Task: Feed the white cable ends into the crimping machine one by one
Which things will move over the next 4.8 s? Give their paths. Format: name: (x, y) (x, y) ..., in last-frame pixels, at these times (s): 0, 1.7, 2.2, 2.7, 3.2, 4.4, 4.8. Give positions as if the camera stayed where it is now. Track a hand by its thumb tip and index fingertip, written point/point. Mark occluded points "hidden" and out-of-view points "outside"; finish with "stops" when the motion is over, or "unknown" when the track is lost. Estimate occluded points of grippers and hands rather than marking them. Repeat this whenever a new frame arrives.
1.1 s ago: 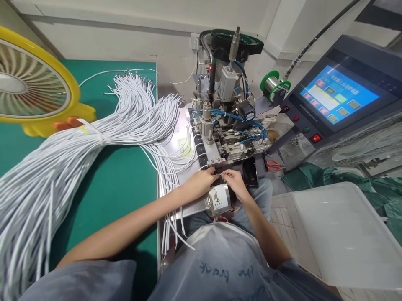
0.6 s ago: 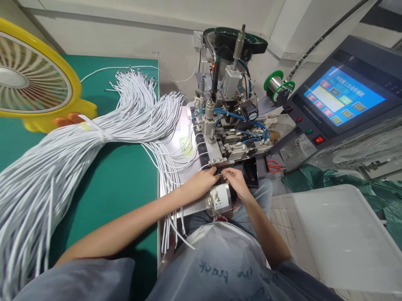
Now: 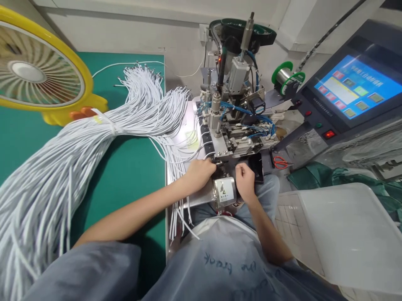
white cable: (187, 170) (199, 157) stops
white cable: hidden hidden hidden (196, 170) (190, 165) stops
left hand: (207, 168)/(208, 172) (231, 221)/(234, 224) (224, 219)/(228, 219) (233, 194)/(232, 193) (226, 167)/(230, 168) (220, 168)/(226, 169) (223, 169)/(226, 170)

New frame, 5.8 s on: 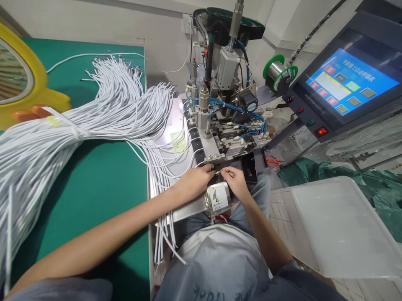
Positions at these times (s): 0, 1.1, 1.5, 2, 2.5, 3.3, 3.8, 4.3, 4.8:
white cable: (176, 176) (176, 176) (175, 176) (174, 177) (165, 177) (186, 164) stops
white cable: hidden hidden hidden hidden hidden (174, 188) (172, 179) stops
left hand: (207, 176)/(211, 177) (208, 177)/(217, 174) (208, 177)/(216, 175) (202, 179)/(203, 182) (195, 171)/(197, 172) (221, 185)/(220, 186) (218, 175)/(222, 175) (217, 175)/(219, 177) (215, 174)/(217, 176)
right hand: (222, 171)/(220, 173) (220, 171)/(221, 174) (219, 170)/(219, 172) (219, 170)/(222, 176) (195, 223)/(195, 232) (226, 183)/(226, 184) (224, 171)/(220, 172) (222, 171)/(218, 175) (221, 169)/(222, 179)

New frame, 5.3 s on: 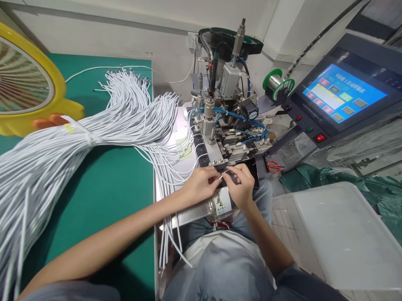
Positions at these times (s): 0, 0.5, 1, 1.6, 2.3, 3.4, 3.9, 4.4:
left hand: (218, 179)/(219, 184) (217, 177)/(218, 181) (217, 177)/(218, 181) (217, 176)/(219, 178) (212, 182)/(216, 183) (213, 184)/(216, 182) (205, 184)/(205, 188) (200, 177)/(203, 177)
right hand: (226, 173)/(225, 168) (226, 172)/(225, 167) (225, 171)/(224, 168) (227, 171)/(225, 173) (226, 176)/(225, 179) (223, 174)/(223, 176) (224, 173)/(226, 179) (179, 246)/(182, 252)

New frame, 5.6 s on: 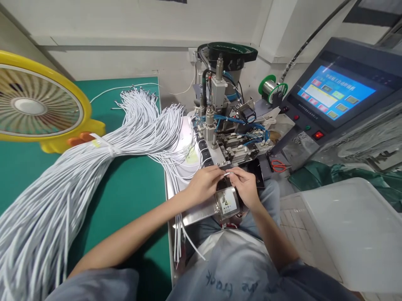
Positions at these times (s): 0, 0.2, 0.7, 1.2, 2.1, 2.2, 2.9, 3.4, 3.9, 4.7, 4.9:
left hand: (221, 175)/(225, 178) (218, 177)/(224, 179) (221, 178)/(223, 181) (222, 177)/(221, 179) (223, 178)/(224, 181) (223, 178)/(224, 181) (224, 180)/(225, 183) (220, 181)/(222, 182) (217, 183)/(223, 180) (208, 183)/(209, 188) (206, 180)/(208, 182)
right hand: (229, 173)/(224, 173) (230, 175)/(227, 178) (229, 176)/(226, 180) (229, 174)/(226, 180) (229, 174)/(226, 173) (230, 173)/(227, 175) (230, 174)/(230, 177) (228, 177)/(228, 179) (227, 178)/(228, 180) (232, 174)/(234, 180) (228, 194)/(226, 199)

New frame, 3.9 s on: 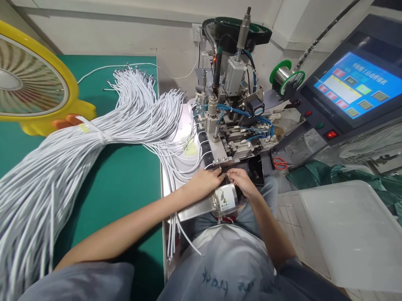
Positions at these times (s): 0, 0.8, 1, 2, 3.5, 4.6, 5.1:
white cable: (187, 237) (187, 237) (187, 237) (191, 181) (188, 184) (182, 181) (182, 181)
left hand: (216, 179)/(222, 177) (207, 179)/(207, 184) (205, 176)/(207, 177) (232, 185)/(236, 189) (229, 187)/(231, 190) (214, 179)/(225, 175) (216, 180)/(223, 175)
right hand: (227, 174)/(227, 176) (233, 171)/(234, 177) (227, 192)/(225, 197) (245, 185)/(237, 185) (236, 179)/(235, 188) (229, 174)/(228, 177) (226, 172)/(228, 174)

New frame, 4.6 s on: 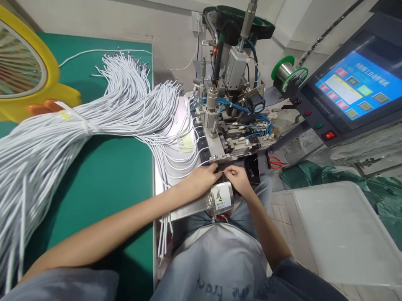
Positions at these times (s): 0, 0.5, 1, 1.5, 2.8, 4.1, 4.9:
left hand: (210, 177)/(221, 173) (211, 177)/(220, 173) (204, 177)/(203, 183) (200, 170)/(201, 171) (212, 170)/(218, 173) (211, 174)/(213, 175) (212, 176)/(219, 174)
right hand: (225, 172)/(224, 174) (223, 170)/(224, 172) (227, 168)/(229, 175) (172, 233)/(173, 245) (225, 171)/(220, 174) (228, 171)/(224, 173) (224, 170)/(224, 174)

